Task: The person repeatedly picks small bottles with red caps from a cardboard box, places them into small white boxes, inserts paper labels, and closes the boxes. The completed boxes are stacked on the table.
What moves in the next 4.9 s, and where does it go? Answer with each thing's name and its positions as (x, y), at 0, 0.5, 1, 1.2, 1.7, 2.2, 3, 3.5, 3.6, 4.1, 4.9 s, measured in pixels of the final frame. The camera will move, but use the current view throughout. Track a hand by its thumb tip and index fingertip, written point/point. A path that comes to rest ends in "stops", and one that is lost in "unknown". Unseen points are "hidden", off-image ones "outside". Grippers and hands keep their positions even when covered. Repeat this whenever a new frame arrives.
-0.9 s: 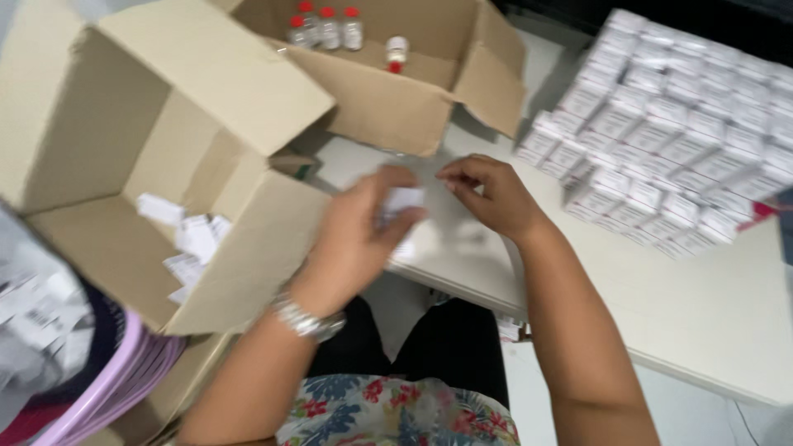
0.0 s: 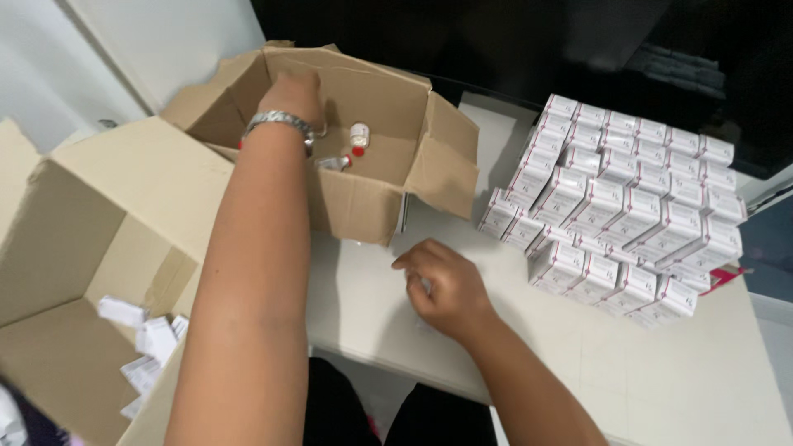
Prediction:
folded white paper leaflet: hidden hidden (434, 305) (449, 300) (472, 304) (502, 292) stops
small clear bottle with red cap: hidden hidden (378, 145) (412, 269) (456, 295) (503, 296) stops
small white printed carton: hidden hidden hidden hidden hidden hidden hidden hidden hidden (351, 295) (409, 269)
left hand: (321, 111)/(317, 89) (307, 143)/(299, 131) (380, 139)/(387, 138) (421, 240)/(426, 240) (450, 272)/(473, 269) (60, 381)/(99, 353) (39, 413)/outside (62, 336)/(32, 309) (97, 321)/(66, 291) (356, 302)/(345, 245) (416, 257)/(437, 234)
right hand: (410, 274)/(400, 268) (396, 284)/(393, 277) (439, 314)/(432, 282) (453, 311)/(441, 274) (471, 283)/(471, 255) (290, 379)/(296, 375) outside outside outside (468, 320)/(477, 309) (466, 290)/(479, 270)

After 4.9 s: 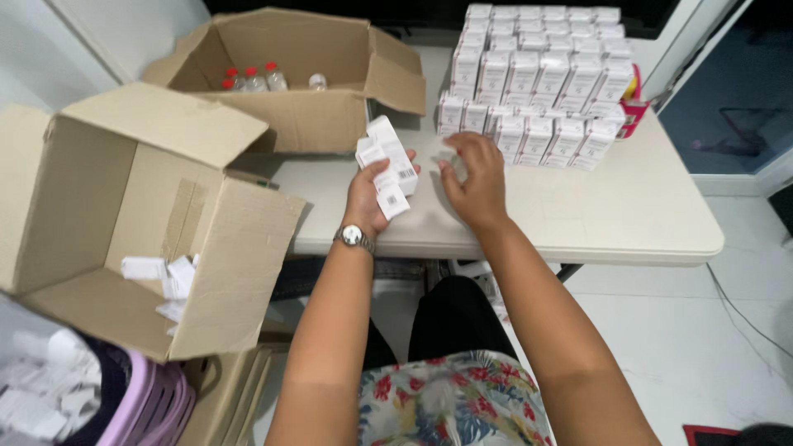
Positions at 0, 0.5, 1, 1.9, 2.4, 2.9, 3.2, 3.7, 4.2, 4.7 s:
small white printed carton: (387, 167) (406, 171) (409, 168) (406, 166) (436, 170) (426, 173) (421, 175) (420, 176) (417, 173) (416, 186)
left hand: (389, 151)/(403, 133) (395, 149)/(413, 143) (399, 149)/(405, 141) (392, 146)/(406, 142) (439, 201)/(424, 159) (437, 190)/(418, 155) (437, 187)/(408, 151) (437, 188)/(410, 152) (425, 182)/(407, 161) (394, 140)/(406, 149)
right hand: (437, 171)/(442, 146) (425, 186)/(422, 162) (412, 200)/(422, 169) (423, 193)/(416, 171) (457, 160)/(461, 152) (434, 175)/(435, 156) (427, 179)/(430, 159) (429, 175)/(433, 170) (416, 191)/(418, 176) (417, 194)/(429, 157)

